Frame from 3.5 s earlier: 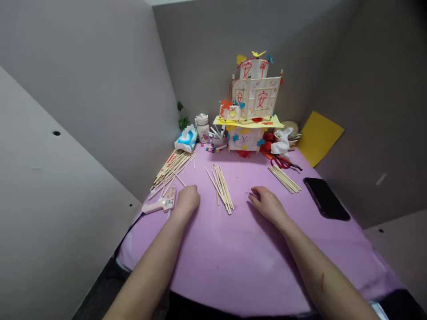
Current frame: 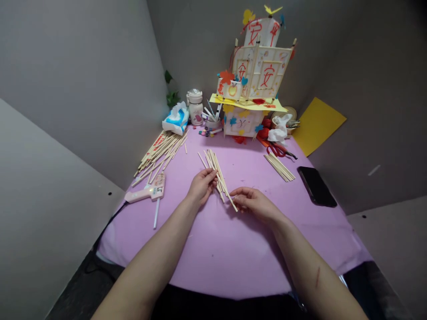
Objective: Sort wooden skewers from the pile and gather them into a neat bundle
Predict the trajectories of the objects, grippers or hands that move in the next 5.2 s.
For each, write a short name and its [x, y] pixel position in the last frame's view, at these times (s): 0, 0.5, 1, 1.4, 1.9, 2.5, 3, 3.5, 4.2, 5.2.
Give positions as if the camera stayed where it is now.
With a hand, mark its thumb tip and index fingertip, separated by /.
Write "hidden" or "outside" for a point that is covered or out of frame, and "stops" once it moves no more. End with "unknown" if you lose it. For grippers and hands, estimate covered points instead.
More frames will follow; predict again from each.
single wooden skewer: [223, 180] [222, 181] [219, 177] [219, 177] [218, 176] [218, 178] [218, 180] [218, 179] [217, 174] [240, 168]
left hand: [219, 171]/[215, 172] [218, 171]/[213, 173] [219, 172]/[220, 169] [218, 172]/[220, 168] [219, 172]/[219, 168] [218, 172]/[218, 169] [215, 170]/[212, 170] [217, 170]/[212, 171] [212, 168]/[213, 165] [210, 175]/[206, 176]
right hand: [233, 199]/[230, 196] [231, 203]/[229, 200] [230, 207]/[229, 203] [229, 207]/[229, 203] [229, 207]/[229, 204] [229, 206]/[227, 204] [232, 200]/[226, 200] [230, 206]/[225, 202] [239, 191]/[239, 188] [239, 183]/[240, 181]

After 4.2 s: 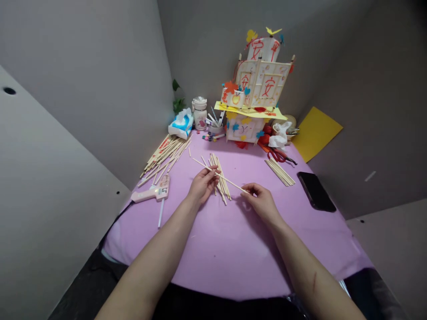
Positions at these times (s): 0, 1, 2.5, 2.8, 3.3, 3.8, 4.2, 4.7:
single wooden skewer: [220, 176] [242, 171] [242, 169] [242, 169] [242, 169] [231, 158] [198, 161] [195, 162]
bundle of wooden skewers: hidden hidden [227, 172] [235, 176] [223, 174] [196, 166] stops
left hand: [216, 171]/[217, 167] [213, 178]/[209, 178] [217, 174]/[218, 172] [210, 177]/[209, 172] [229, 180]/[226, 177] [200, 169]/[198, 166] stops
right hand: [242, 193]/[241, 190] [241, 186]/[242, 184] [230, 193]/[230, 193] [241, 191]/[239, 188] [230, 189]/[229, 187] [237, 167]/[236, 168] [203, 160]/[204, 165] [222, 196]/[226, 200]

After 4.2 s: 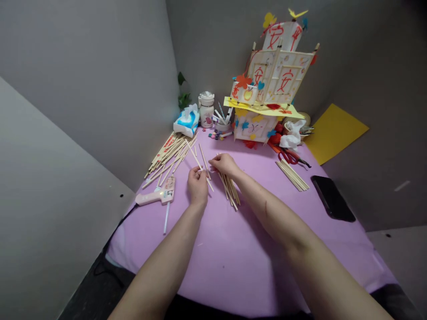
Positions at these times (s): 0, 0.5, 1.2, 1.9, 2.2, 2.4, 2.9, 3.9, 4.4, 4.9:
bundle of wooden skewers: [200, 166] [202, 166] [240, 184] [244, 182] [245, 183] [245, 183] [247, 185] [248, 182] [260, 170] [262, 162]
left hand: [205, 171]/[202, 167] [207, 172]/[204, 168] [249, 193]/[243, 192] [251, 193]/[246, 191] [250, 192]/[247, 190] [251, 193]/[248, 191] [252, 194]/[250, 191] [253, 197]/[253, 194] [262, 186]/[261, 186] [260, 178]/[261, 177]
right hand: [211, 161]/[211, 166] [231, 201]/[235, 205] [252, 202]/[254, 204] [248, 206]/[250, 204] [252, 200]/[248, 204] [252, 200]/[246, 204] [252, 201]/[246, 205] [251, 203]/[248, 205] [266, 175]/[258, 171] [261, 166]/[258, 166]

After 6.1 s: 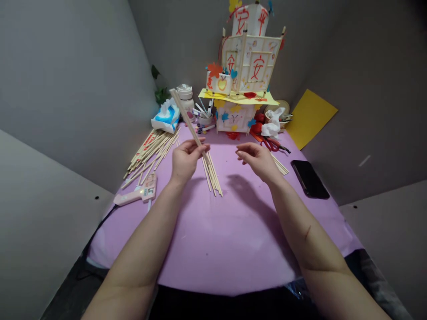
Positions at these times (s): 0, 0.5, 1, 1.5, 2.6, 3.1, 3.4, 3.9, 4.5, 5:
bundle of wooden skewers: [192, 130] [180, 137] [191, 139] [234, 150] [240, 150] [241, 150] [238, 150] [240, 150] [241, 150] [245, 177]
left hand: [208, 146]/[205, 140] [191, 147]/[189, 142] [203, 152]/[202, 147] [242, 160]/[239, 155] [243, 166]/[243, 162] [242, 167]/[243, 163] [241, 165]/[242, 161] [241, 167]/[243, 163] [240, 166]/[242, 163] [252, 192]/[251, 187]
right hand: [237, 154]/[235, 149] [206, 179]/[208, 179] [226, 167]/[225, 168] [238, 172]/[237, 172] [241, 152]/[237, 147] [239, 150]/[236, 151] [236, 150]/[234, 153] [238, 151]/[237, 154] [239, 149]/[239, 153] [241, 166]/[242, 170]

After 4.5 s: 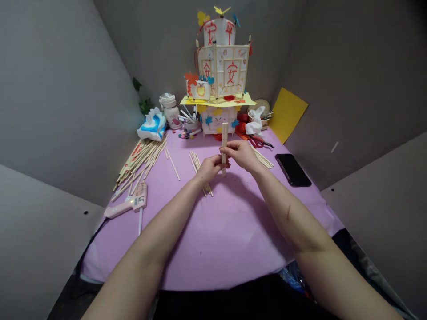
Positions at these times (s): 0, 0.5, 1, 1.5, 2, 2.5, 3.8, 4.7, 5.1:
bundle of wooden skewers: [224, 149] [229, 174] [232, 202] [232, 204] [232, 204] [232, 203] [189, 177] [188, 174] [192, 168]
left hand: [226, 164]/[227, 162] [238, 187]/[236, 183] [240, 211]/[237, 207] [241, 214]/[237, 209] [241, 215]/[238, 210] [241, 214]/[238, 209] [198, 183]/[198, 179] [198, 180]/[199, 176] [202, 175]/[201, 171]
right hand: [221, 149]/[222, 153] [224, 164]/[226, 168] [224, 187]/[228, 193] [224, 190]/[228, 195] [225, 190]/[229, 195] [225, 188]/[227, 193] [213, 192]/[213, 196] [210, 194]/[211, 196] [213, 191]/[212, 192]

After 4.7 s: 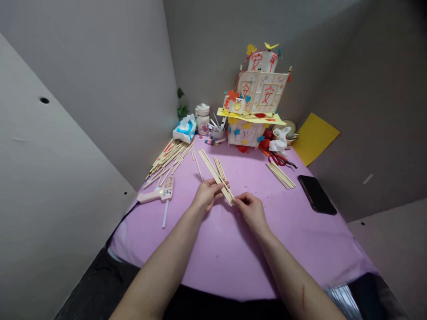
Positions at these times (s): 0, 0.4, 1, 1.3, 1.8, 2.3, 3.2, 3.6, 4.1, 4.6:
bundle of wooden skewers: [216, 177] [221, 172] [262, 165] [261, 166] [262, 165] [262, 166] [255, 197] [250, 202] [192, 165] [191, 167]
left hand: [224, 184]/[225, 180] [229, 180]/[228, 176] [261, 180]/[263, 178] [260, 180]/[263, 178] [261, 180]/[263, 180] [264, 178]/[265, 179] [262, 203]/[262, 203] [257, 209]/[258, 206] [205, 169]/[202, 168] [202, 170]/[200, 169]
right hand: [234, 199]/[234, 202] [238, 197]/[235, 198] [261, 167]/[257, 163] [261, 167]/[256, 167] [261, 168]/[255, 168] [261, 168]/[256, 167] [251, 179]/[250, 184] [245, 186]/[244, 190] [225, 181]/[226, 182] [221, 185]/[219, 183]

